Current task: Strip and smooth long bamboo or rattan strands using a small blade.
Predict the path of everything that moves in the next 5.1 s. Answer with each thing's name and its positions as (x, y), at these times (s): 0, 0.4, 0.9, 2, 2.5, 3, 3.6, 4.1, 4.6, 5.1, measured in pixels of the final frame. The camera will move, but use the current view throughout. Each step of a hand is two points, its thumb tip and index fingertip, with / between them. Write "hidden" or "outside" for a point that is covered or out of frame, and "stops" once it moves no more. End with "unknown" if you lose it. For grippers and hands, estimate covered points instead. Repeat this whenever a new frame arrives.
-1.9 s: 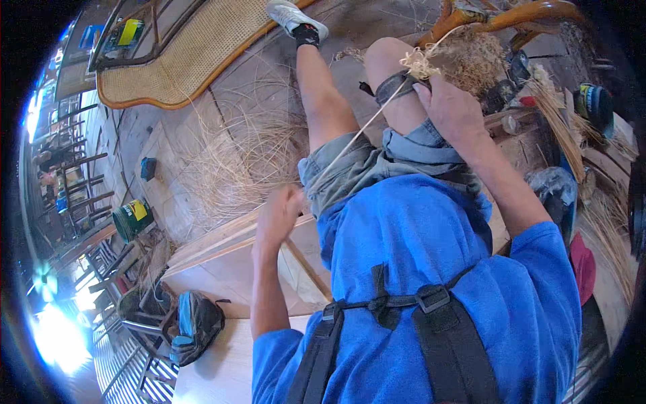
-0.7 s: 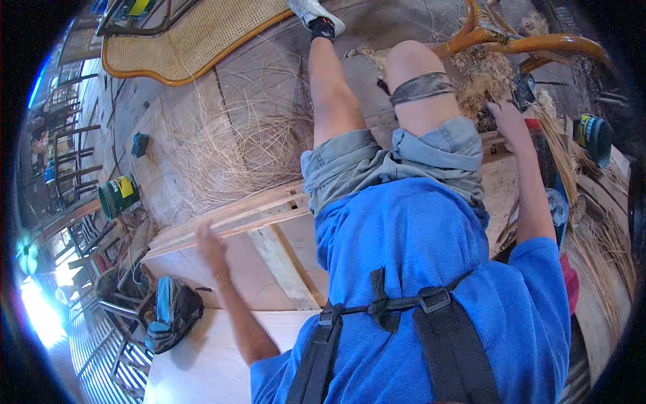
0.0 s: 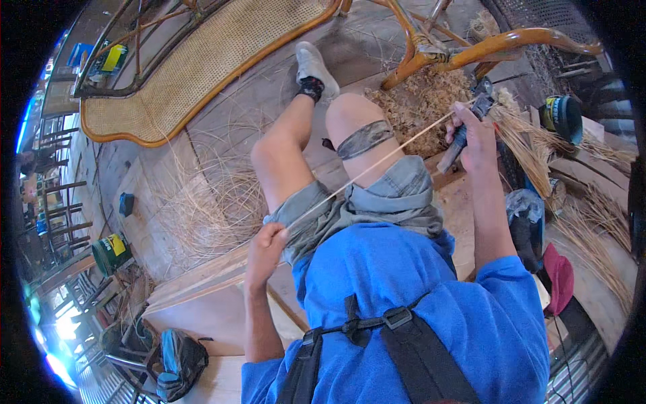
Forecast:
small dark-handled knife: (462, 136) (459, 128) (389, 136) (385, 176) (468, 144) (447, 160) (414, 183) (407, 167) (400, 151) (377, 182)
long thin rattan strand: (368, 170) (363, 131) (384, 110) (353, 175) (368, 160) (377, 151) (391, 138) (283, 93) (348, 148) (351, 128)
left hand: (286, 231)/(288, 232) (303, 218)/(307, 220) (347, 175)/(349, 179) (331, 195)/(330, 194) (273, 215)/(273, 215) (262, 214)/(260, 212) (367, 152)/(367, 151) (282, 157)/(282, 153) (325, 190)/(327, 188) (330, 176)/(330, 180)
right hand: (458, 105)/(456, 112) (448, 108)/(447, 113) (388, 141)/(401, 143) (368, 155)/(367, 155) (465, 115)/(459, 118) (539, 115)/(533, 115) (414, 132)/(397, 135) (392, 125)/(382, 125) (378, 112)/(372, 119) (351, 152)/(344, 149)

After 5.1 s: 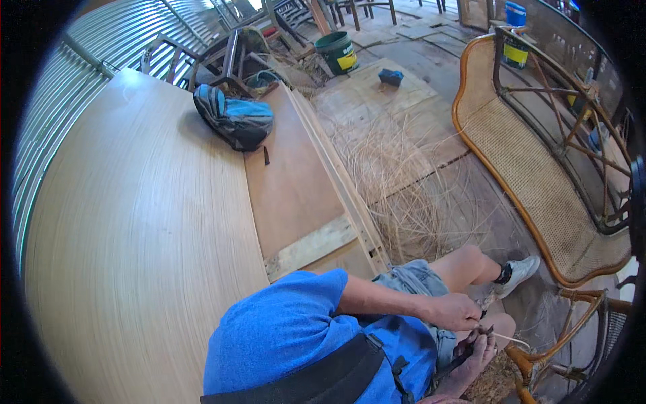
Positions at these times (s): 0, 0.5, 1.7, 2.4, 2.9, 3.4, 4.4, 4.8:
small dark-handled knife: (462, 356) (476, 403) (481, 378) (465, 378) (455, 391) outside (476, 381) (475, 376)
long thin rattan strand: (503, 336) (471, 333) (473, 325) (501, 385) (461, 364) (482, 367) (482, 370) (473, 366)
left hand: (474, 326)/(467, 323) (439, 294)/(433, 288) (407, 240)/(395, 239) (476, 354)/(470, 351) (420, 306)/(414, 304) (449, 344)/(440, 342) (479, 365)/(471, 363) (462, 351)/(456, 347)
right hand: (486, 337)/(485, 330) (512, 389)/(499, 389) (499, 368)/(495, 363) (482, 371)/(479, 366) (469, 383)/(463, 381) outside (474, 384)/(468, 386) (472, 376)/(469, 383)

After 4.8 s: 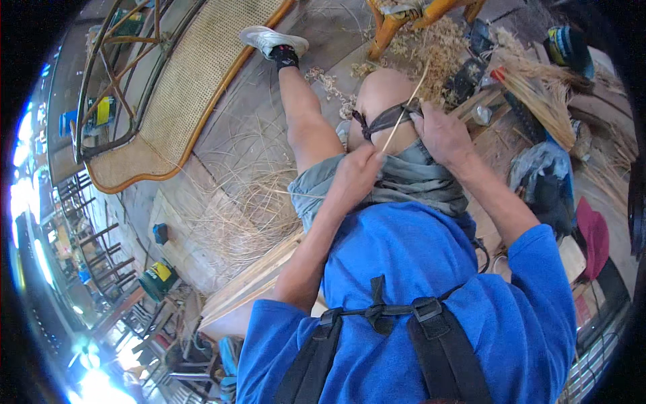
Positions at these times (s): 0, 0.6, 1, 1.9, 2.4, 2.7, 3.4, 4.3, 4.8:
small dark-handled knife: (416, 110) (404, 104) (392, 143) (484, 85) (403, 124) (476, 79) (509, 102) (291, 151) (294, 119)
long thin rattan strand: (400, 121) hidden hidden (328, 194) (337, 214) (246, 152) (241, 166) (281, 176) hidden
left hand: (375, 154)/(375, 157) (224, 318)/(224, 317) (296, 151)/(296, 143) (242, 249)/(246, 254) (260, 140)/(264, 136) (170, 198)/(171, 197) (182, 217)/(183, 213) (272, 213)/(269, 213) (310, 174)/(312, 177)
right hand: (416, 117)/(428, 114) (414, 109)/(423, 106) (371, 127)/(371, 135) (473, 43)/(465, 41) (396, 133)/(397, 131) (464, 85)/(466, 86) (490, 60)/(488, 63) (276, 150)/(282, 153) (272, 115)/(277, 114)

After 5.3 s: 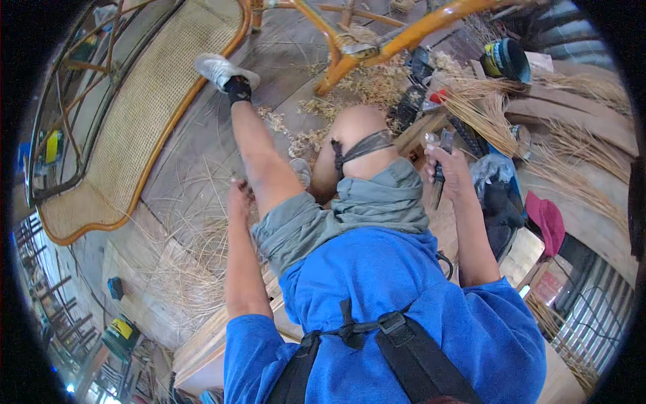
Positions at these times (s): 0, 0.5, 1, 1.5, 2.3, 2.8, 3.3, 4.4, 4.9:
small dark-handled knife: (441, 167) (508, 126) (499, 124) (425, 138) (433, 169) hidden hidden (493, 170) (471, 204)
long thin rattan strand: hidden hidden hidden hidden hidden hidden hidden (474, 154) (436, 193)
left hand: (241, 183)/(250, 185) (244, 159)/(238, 154) (240, 164)/(234, 168) (328, 165)/(317, 147) (343, 199)/(340, 200) (336, 194)/(336, 192) (336, 192)/(335, 191) (467, 159)/(471, 143) (420, 203)/(416, 197)
right hand: (428, 147)/(427, 150) (498, 123)/(497, 127) (497, 123)/(500, 121) (422, 142)/(418, 129) (428, 169)/(428, 165) (475, 101)/(479, 104) (484, 112)/(486, 107) (493, 168)/(494, 154) (481, 179)/(472, 176)

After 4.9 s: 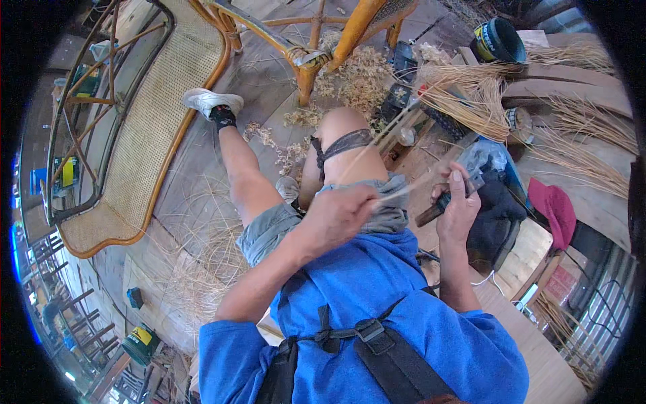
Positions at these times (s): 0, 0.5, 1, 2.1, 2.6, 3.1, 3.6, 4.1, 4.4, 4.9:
small dark-handled knife: (446, 200) (453, 163) (438, 130) (337, 148) (335, 146) (332, 151) (329, 153) (328, 153) (332, 149) (374, 116)
long thin rattan strand: (399, 192) (357, 172) (328, 153) (323, 162) (291, 201) (263, 115) (254, 156) (313, 162) (296, 213) (321, 177)
left hand: (374, 203)/(373, 198) (205, 248)/(203, 244) (186, 276)/(188, 277) (307, 202)/(308, 210) (239, 279)/(238, 278) (253, 192)/(244, 176) (264, 182)/(260, 176) (310, 177)/(298, 182) (269, 273)/(265, 281) (311, 198)/(309, 210)
right hand: (455, 172)/(446, 169) (463, 134)/(456, 134) (437, 105)/(435, 110) (341, 155)/(352, 151) (338, 153)/(349, 150) (334, 159)/(345, 150) (332, 161)/(343, 154) (329, 162)/(341, 155) (332, 157)/(345, 152) (370, 122)/(374, 129)

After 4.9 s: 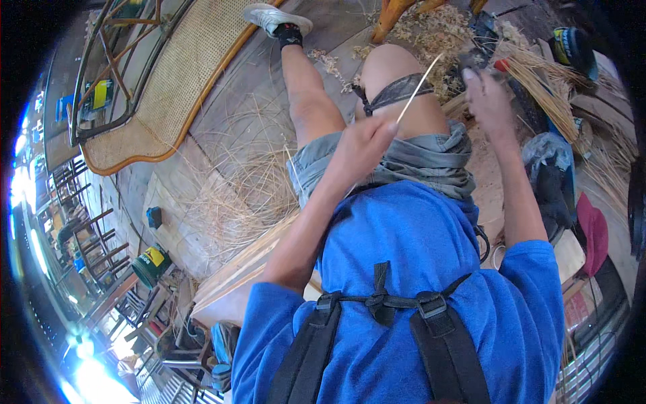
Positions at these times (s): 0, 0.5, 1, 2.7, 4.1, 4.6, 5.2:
small dark-handled knife: (470, 67) (422, 84) (414, 88) (425, 91) (449, 83) (399, 170) (441, 165)
long thin rattan strand: (406, 109) (369, 153) (388, 109) (413, 79) (355, 144) (383, 130) (368, 180)
left hand: (391, 128)/(382, 143) (325, 227)/(318, 237) (382, 109)/(368, 110) (409, 86)/(403, 94) (339, 171)/(344, 176) (369, 151)/(375, 156) (351, 202)/(352, 199)
right hand: (467, 71)/(467, 81) (421, 92)/(433, 93) (415, 94)/(427, 94) (429, 91)/(440, 97) (452, 87)/(447, 90) (378, 159)/(373, 145) (411, 126)/(414, 128)

